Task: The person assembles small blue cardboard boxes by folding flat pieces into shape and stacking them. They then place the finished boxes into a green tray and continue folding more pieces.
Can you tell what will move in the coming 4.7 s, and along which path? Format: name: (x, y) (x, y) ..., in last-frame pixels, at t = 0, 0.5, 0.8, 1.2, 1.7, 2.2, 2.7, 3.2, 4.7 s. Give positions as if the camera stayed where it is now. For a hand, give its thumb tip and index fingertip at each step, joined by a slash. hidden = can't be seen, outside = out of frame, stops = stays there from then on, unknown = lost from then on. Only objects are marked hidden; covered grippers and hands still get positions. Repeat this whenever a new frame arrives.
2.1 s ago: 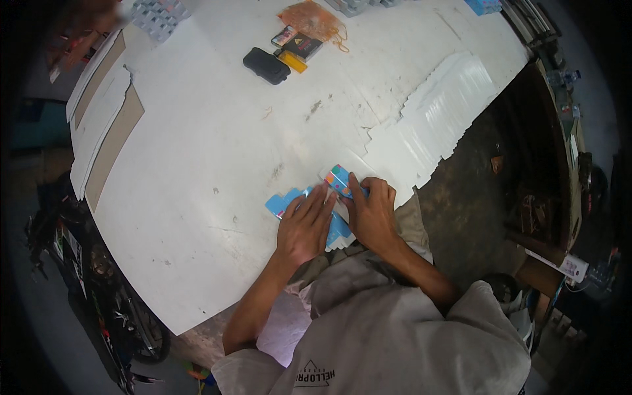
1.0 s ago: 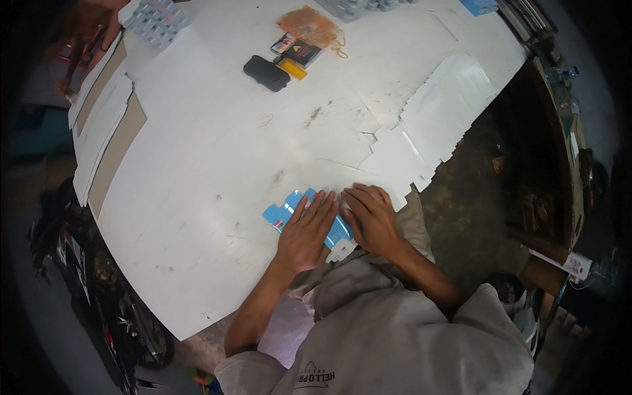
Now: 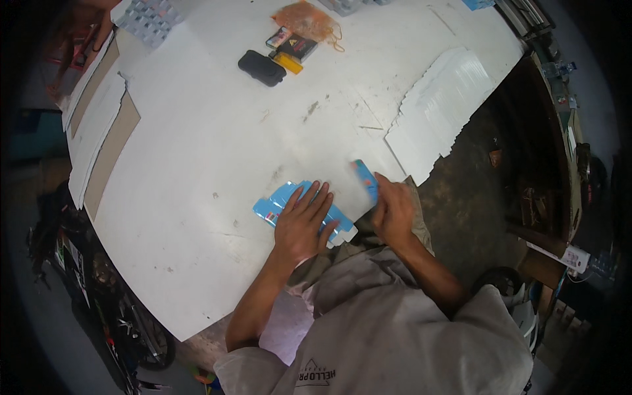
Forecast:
blue box blank: (366, 180) (355, 180) (365, 170) (347, 169) hidden hidden hidden hidden hidden
blue box blank: hidden hidden hidden hidden (361, 171) (343, 198) hidden hidden hidden
left hand: (333, 221)/(331, 189) (334, 220)/(328, 183) (335, 216)/(327, 178) (340, 210)/(332, 176) (347, 212)/(347, 182) (350, 217)/(351, 181) (347, 216)/(348, 184) (349, 211)/(352, 183) (351, 210)/(353, 178)
right hand: (371, 196)/(376, 174) (340, 210)/(336, 188) (357, 198)/(354, 180) (356, 193)/(357, 175) (368, 184)/(370, 163) (399, 168)/(402, 150) (356, 202)/(351, 179) (370, 178)/(374, 159) (367, 188)/(366, 169)

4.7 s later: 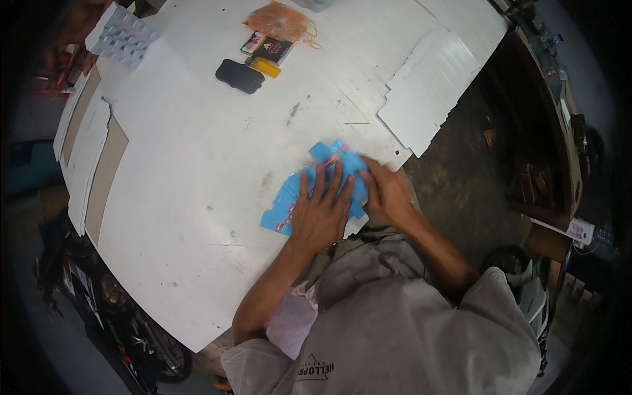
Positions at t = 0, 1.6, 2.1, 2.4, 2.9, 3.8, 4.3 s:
blue box blank: hidden hidden hidden (389, 133) (344, 187) hidden hidden
blue box blank: hidden hidden hidden hidden hidden (374, 142) (345, 177)
left hand: (345, 208)/(345, 176) (352, 203)/(350, 170) (348, 202)/(354, 167) (357, 201)/(355, 167) stops
right hand: (360, 185)/(357, 166) (393, 153)/(395, 136) (362, 185)/(358, 171) (393, 143)/(400, 123) (403, 136)/(405, 114) (377, 152)/(381, 130) (365, 174)/(362, 170)

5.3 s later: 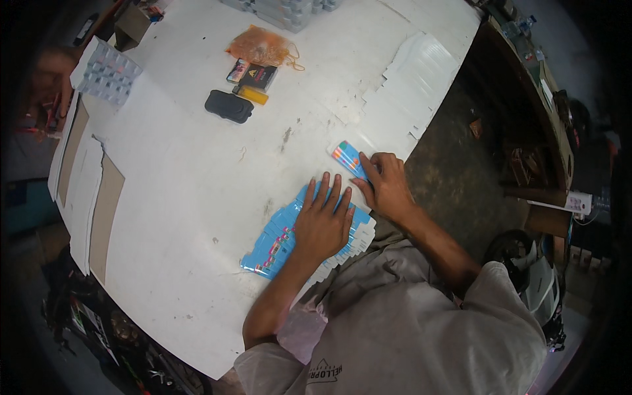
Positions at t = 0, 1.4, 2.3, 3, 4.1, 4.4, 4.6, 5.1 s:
blue box blank: hidden hidden hidden hidden hidden (390, 117) (369, 137) (357, 179)
left hand: (349, 215)/(348, 186) (353, 210)/(356, 177) (353, 214)/(355, 179) (366, 211)/(352, 175) (360, 205)/(356, 171) (371, 209)/(358, 173) (363, 202)/(360, 173) (354, 211)/(362, 171)
right hand: (361, 174)/(362, 156) (365, 179)/(362, 165) (389, 136)/(393, 126) (399, 121)/(400, 103) (370, 180)/(363, 169) (395, 126)/(399, 105) (377, 152)/(374, 133) (376, 168)/(369, 170)

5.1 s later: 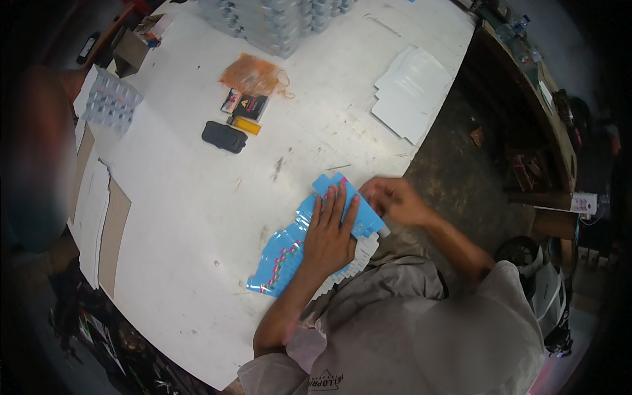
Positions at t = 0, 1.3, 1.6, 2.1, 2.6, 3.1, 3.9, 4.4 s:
blue box blank: hidden (337, 195) (339, 208) hidden hidden hidden hidden hidden
blue box blank: hidden hidden hidden (365, 151) (345, 219) hidden hidden hidden
left hand: (348, 232)/(354, 194) (357, 228)/(351, 196) (364, 230)/(351, 198) (350, 221)/(347, 190) (358, 228)/(351, 194) (355, 230)/(349, 195) (358, 223)/(349, 192) (356, 224)/(351, 192)
right hand: (368, 190)/(362, 191) (360, 199)/(355, 186) (398, 128)/(396, 111) (371, 174)/(372, 154) (398, 137)/(396, 122) (375, 182)/(372, 168) (371, 190)/(363, 174) (365, 193)/(358, 179)

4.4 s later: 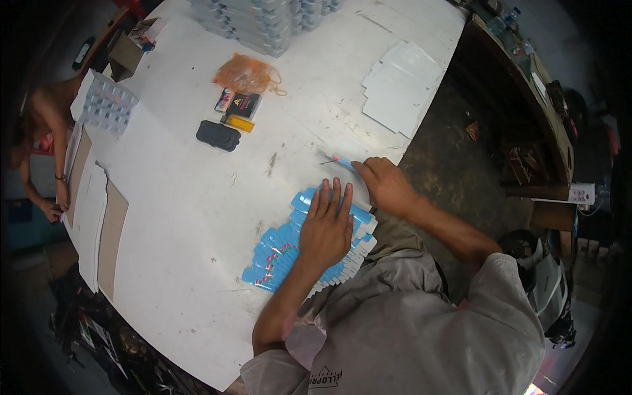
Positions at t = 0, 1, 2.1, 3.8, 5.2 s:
right hand: (360, 187)/(353, 174) (388, 129)/(387, 112) (362, 192)/(355, 182) (373, 166)/(369, 151) (400, 81)/(411, 49)

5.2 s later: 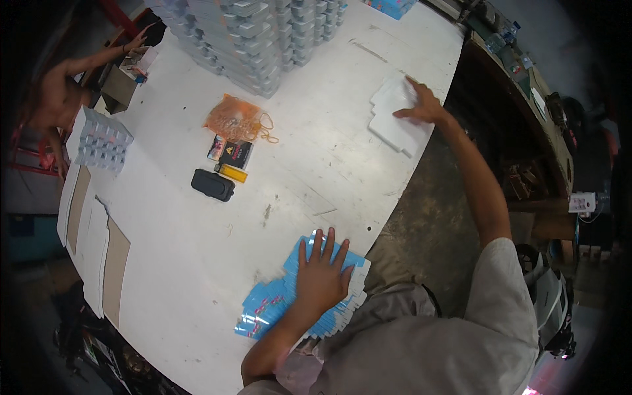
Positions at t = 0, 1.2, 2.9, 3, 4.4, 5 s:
stack of white-backed flat box blanks: (400, 115) (374, 145) stops
right hand: (395, 113)/(406, 76) (361, 223)/(357, 216) (370, 207)/(362, 188) (374, 191)/(367, 171) (370, 175)/(373, 151) (363, 201)/(357, 180)

